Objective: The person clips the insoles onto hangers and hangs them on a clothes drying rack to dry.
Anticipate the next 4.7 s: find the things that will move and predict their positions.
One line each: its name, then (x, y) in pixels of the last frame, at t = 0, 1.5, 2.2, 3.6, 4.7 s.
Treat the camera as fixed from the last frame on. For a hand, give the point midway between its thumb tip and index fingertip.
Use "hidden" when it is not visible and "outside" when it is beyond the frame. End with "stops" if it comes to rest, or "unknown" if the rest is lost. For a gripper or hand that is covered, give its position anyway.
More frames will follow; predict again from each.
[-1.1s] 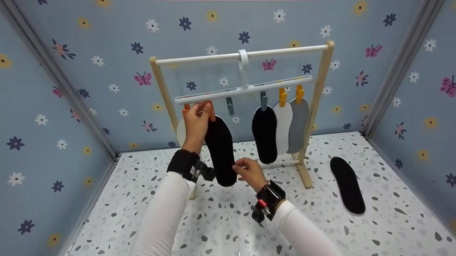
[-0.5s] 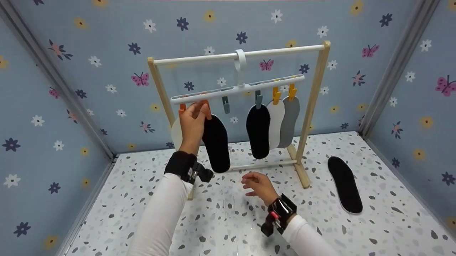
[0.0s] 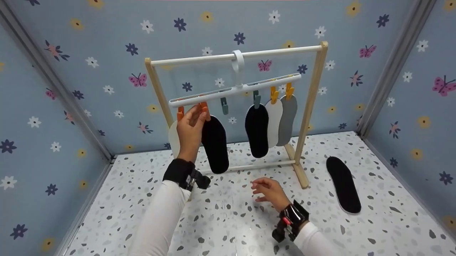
black insole: (343, 184) (343, 183) (343, 184) (329, 183) (258, 171)
left hand: (197, 105) (208, 120) (216, 109) (219, 98) (222, 100)
right hand: (248, 180) (336, 175) (339, 182) (328, 187) (262, 177)

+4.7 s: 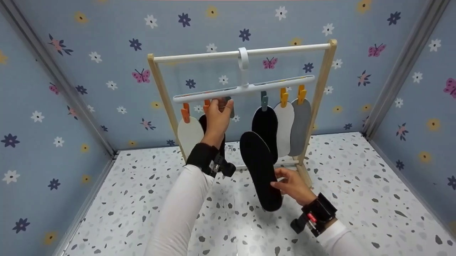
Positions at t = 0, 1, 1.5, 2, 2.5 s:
black insole: (261, 171) (245, 156) (243, 155) (242, 152) hidden
right hand: (265, 177) (249, 164) (248, 163) (246, 160) unknown

